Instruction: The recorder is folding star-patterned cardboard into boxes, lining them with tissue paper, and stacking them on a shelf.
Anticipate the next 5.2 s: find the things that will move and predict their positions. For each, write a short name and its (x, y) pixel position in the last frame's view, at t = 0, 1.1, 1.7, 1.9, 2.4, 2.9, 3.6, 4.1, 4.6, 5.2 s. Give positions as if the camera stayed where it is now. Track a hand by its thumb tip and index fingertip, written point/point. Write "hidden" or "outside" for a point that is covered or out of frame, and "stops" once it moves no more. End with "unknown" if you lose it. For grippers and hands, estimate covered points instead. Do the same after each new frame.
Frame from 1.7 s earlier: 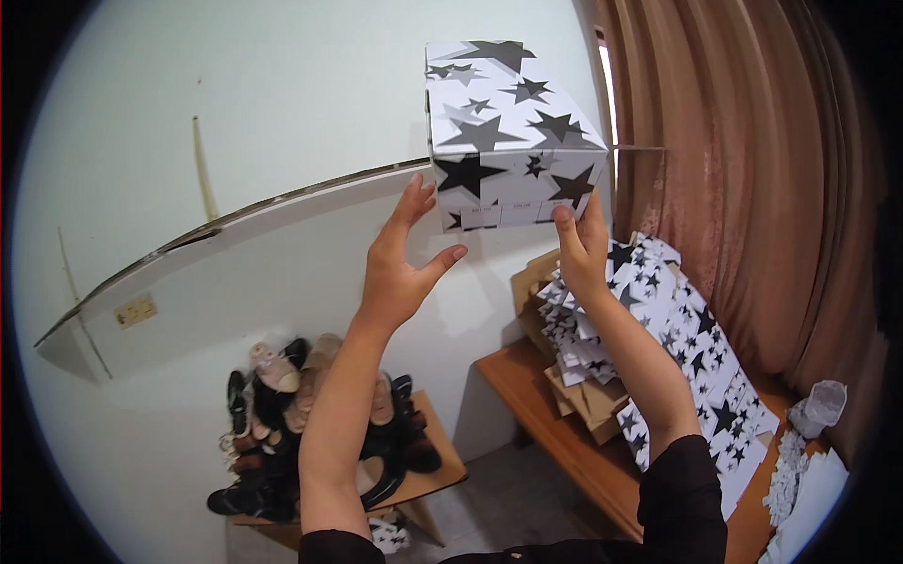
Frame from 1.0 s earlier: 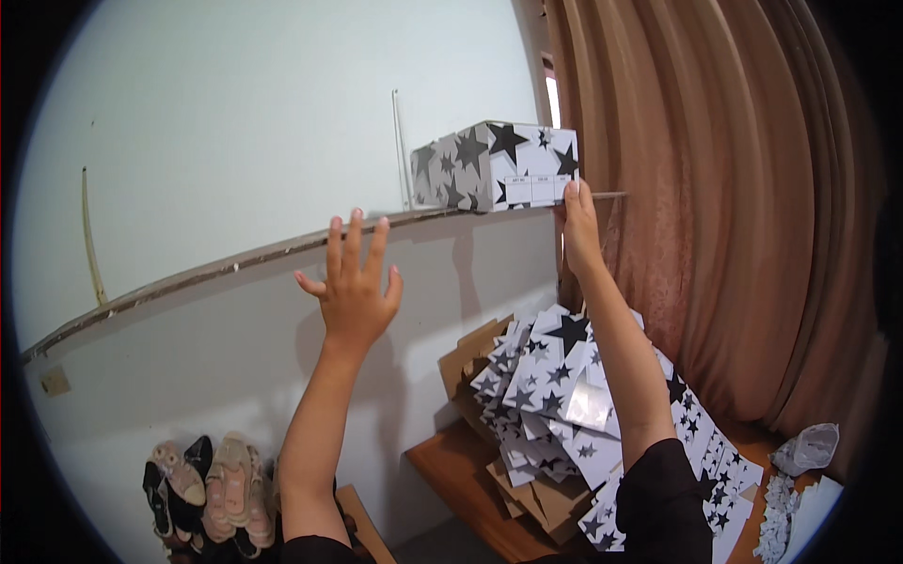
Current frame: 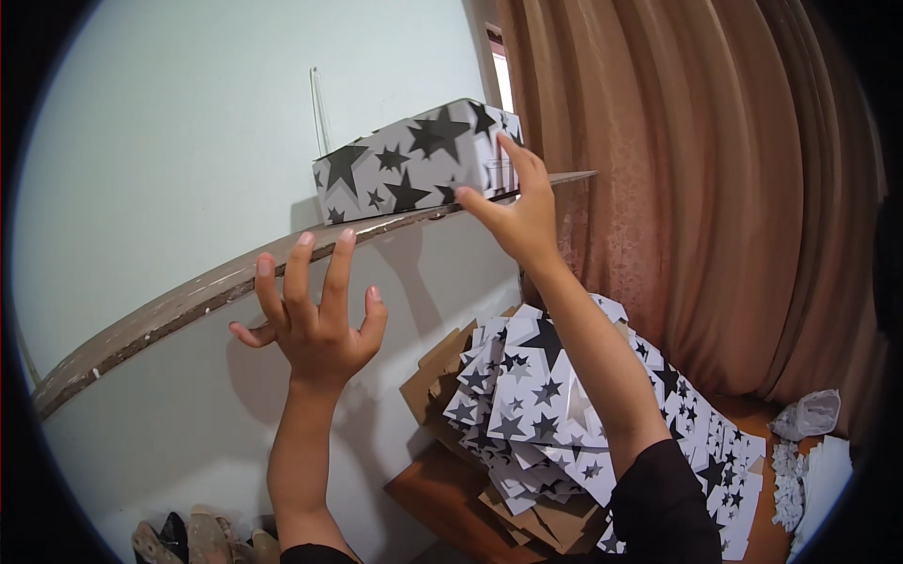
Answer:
star-patterned shoe box: (416, 164) (524, 160) (530, 148) stops
star-patterned folding cardboard box: (720, 486) (720, 486) (720, 486) (720, 486) (720, 486) (707, 502) (760, 480) (781, 477) (793, 484) (776, 501)
left hand: (359, 295)/(347, 243) (347, 335)/(316, 284) (446, 414)/(442, 368) (528, 436)/(532, 423) (591, 512)/(595, 495) (654, 551)/(660, 531) (670, 530)/(670, 504) (710, 511)/(671, 469) (738, 504)/(726, 478) (751, 507)/(739, 491)
right hand: (459, 197)/(504, 140) (557, 166)/(571, 164) (659, 346)/(664, 331) (661, 442)/(667, 432) (650, 544)/(669, 513) (662, 551)/(676, 517) (768, 501)/(780, 477) unknown

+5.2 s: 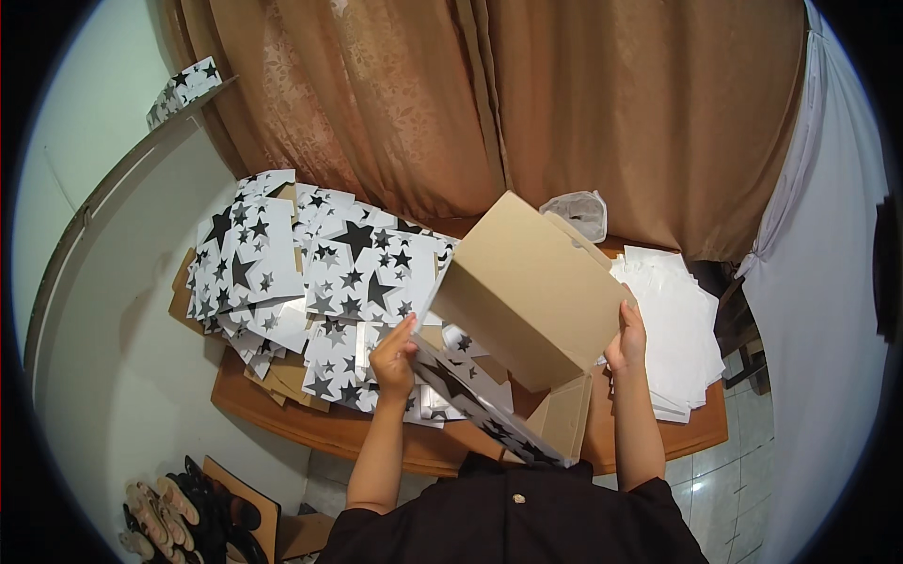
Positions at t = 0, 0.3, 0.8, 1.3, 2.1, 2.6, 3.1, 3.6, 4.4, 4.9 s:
star-patterned folding cardboard box: (515, 331) (496, 354) (487, 335) (517, 371) (536, 388) (496, 384) (494, 400) (512, 415) (511, 411) (505, 395)
left hand: (412, 343)/(413, 322) (384, 337)/(384, 369) (387, 350)/(387, 358) (443, 419)/(422, 338) (477, 405)/(488, 392) (382, 349)/(394, 343) (378, 382)/(380, 373) (452, 356)/(466, 368) (448, 360)/(446, 346) (484, 384)/(482, 353)
right hand: (624, 300)/(619, 284) (627, 344)/(637, 336) (543, 371)/(574, 327) (596, 344)/(583, 347) (633, 363)/(614, 370) (582, 389)/(607, 343) (595, 404)/(591, 392) (613, 418)/(608, 412) (585, 391)/(590, 365) (591, 385)/(597, 367)

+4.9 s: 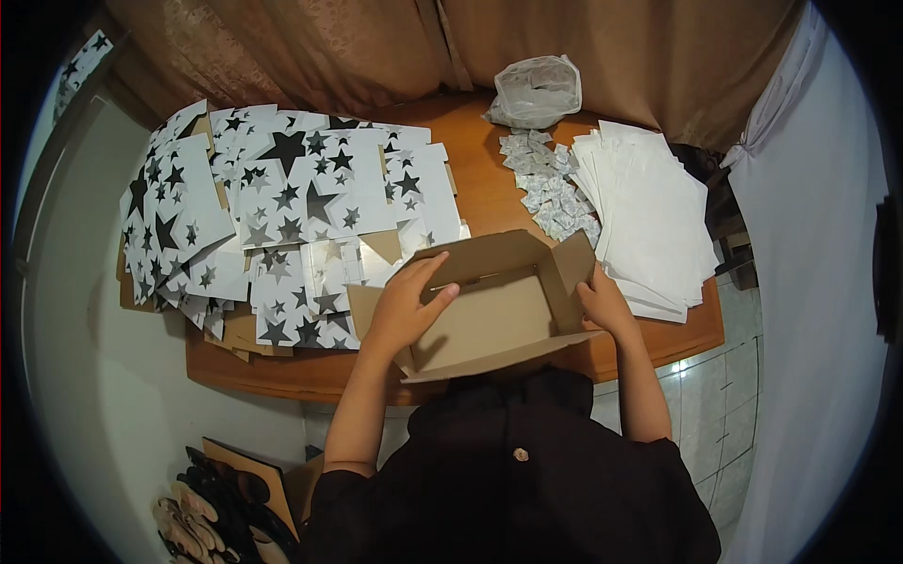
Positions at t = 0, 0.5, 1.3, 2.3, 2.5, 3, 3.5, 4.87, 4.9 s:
star-patterned folding cardboard box: (483, 307) (482, 298) (480, 306) (480, 312) (483, 317) (489, 321) (488, 321) (489, 265) (490, 266)
left hand: (456, 297)/(448, 257) (445, 375)/(435, 276) (474, 329)/(454, 285) (425, 342)/(429, 326) (419, 339)/(422, 322) (420, 324)/(401, 283) (444, 319)/(399, 288) (419, 322)/(410, 287) (417, 321)/(411, 283)
right hand: (581, 283)/(585, 260) (583, 284)/(581, 261) (536, 300)/(546, 274) (532, 283)/(526, 260) (563, 282)/(562, 271) (547, 289)/(555, 257) (534, 296)/(556, 257) (580, 296)/(576, 284) (578, 296)/(576, 280)

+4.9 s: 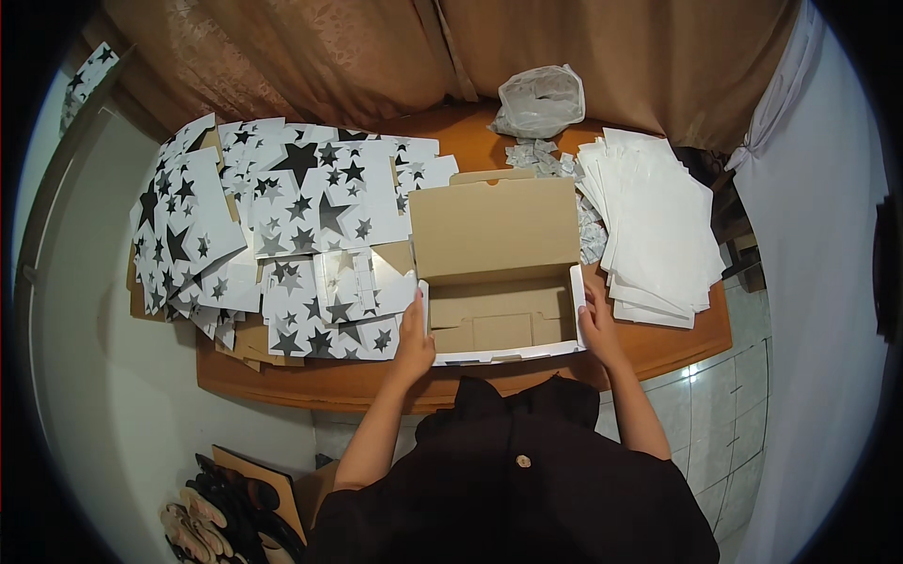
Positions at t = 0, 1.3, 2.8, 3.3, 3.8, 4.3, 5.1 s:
star-patterned folding cardboard box: (498, 276) (494, 266) (518, 247) (548, 270) stops
white tissue paper sheet: (659, 224) (659, 224) (659, 224) (667, 228) (661, 254) (682, 253) (477, 266)
left hand: (427, 331)/(421, 294) (451, 345)/(451, 313) (495, 333)/(496, 318) (531, 300)/(534, 276) (630, 250)/(640, 200) (625, 261)/(624, 247) (433, 287)/(418, 274)
right hand: (585, 304)/(583, 289) (464, 335)/(453, 321) (624, 284)/(628, 275) (637, 245)/(651, 257) (674, 257)/(668, 247) (793, 303)/(816, 289) (558, 302)/(561, 305)

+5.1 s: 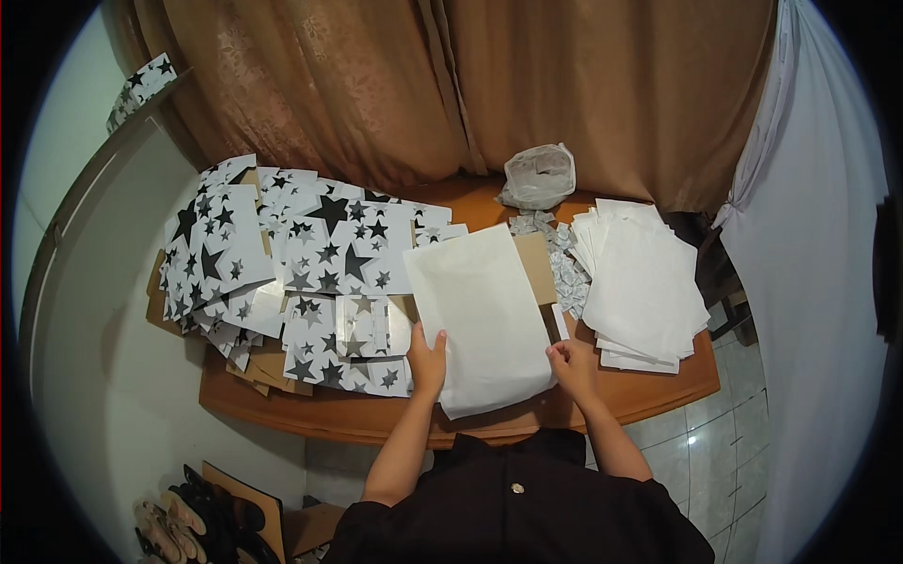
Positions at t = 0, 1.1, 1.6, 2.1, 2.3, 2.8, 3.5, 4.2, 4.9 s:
star-patterned folding cardboard box: (531, 275) (496, 297) (496, 309) (488, 312) (489, 314) (489, 314) stops
white tissue paper sheet: (480, 319) (493, 346) (494, 370) (492, 362) (494, 356) stops
small silica gel packet: hidden hidden hidden hidden hidden hidden (579, 287) (524, 343) hidden
left hand: (441, 333)/(428, 322) (509, 371)/(521, 347) (503, 371)/(518, 360) (513, 378)/(527, 370) (517, 372)/(512, 375) (469, 338)/(466, 310) (463, 341)/(463, 333) (469, 399)/(479, 378) (497, 409)/(489, 411)
right hand: (550, 350)/(553, 354) (560, 405)/(567, 383) (559, 394)/(559, 384) (551, 382)/(551, 362) (547, 379)/(547, 352) (578, 319)/(579, 309) (577, 286)/(577, 284) (529, 336)/(523, 327) (526, 387)/(528, 383)

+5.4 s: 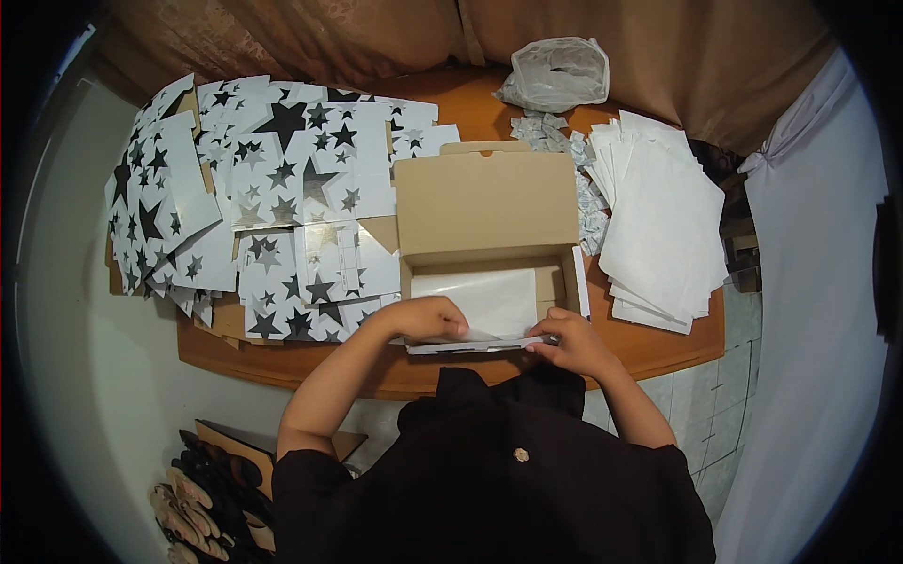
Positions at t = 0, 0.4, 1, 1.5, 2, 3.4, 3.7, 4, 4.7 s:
star-patterned folding cardboard box: (490, 254) (497, 246) (497, 246) (497, 246) (503, 237) (488, 287) stops
white tissue paper sheet: (477, 305) (482, 299) (495, 297) (497, 296) (497, 296) hidden hidden hidden hidden
left hand: (462, 333)/(458, 336) (465, 294)/(460, 296) (483, 277)/(482, 273) (410, 268)/(399, 249) (415, 217)/(425, 205) (402, 304)/(388, 269) (473, 341)/(474, 335) (470, 346)/(477, 346) (449, 329)/(447, 307)
right hand: (532, 353)/(532, 338) (526, 321)/(526, 298) (518, 301)/(511, 284) (502, 314)/(490, 283) (591, 210)/(593, 201) (546, 331)/(571, 290) (542, 327)/(564, 295) (533, 334)/(537, 312) (526, 338)/(523, 321)

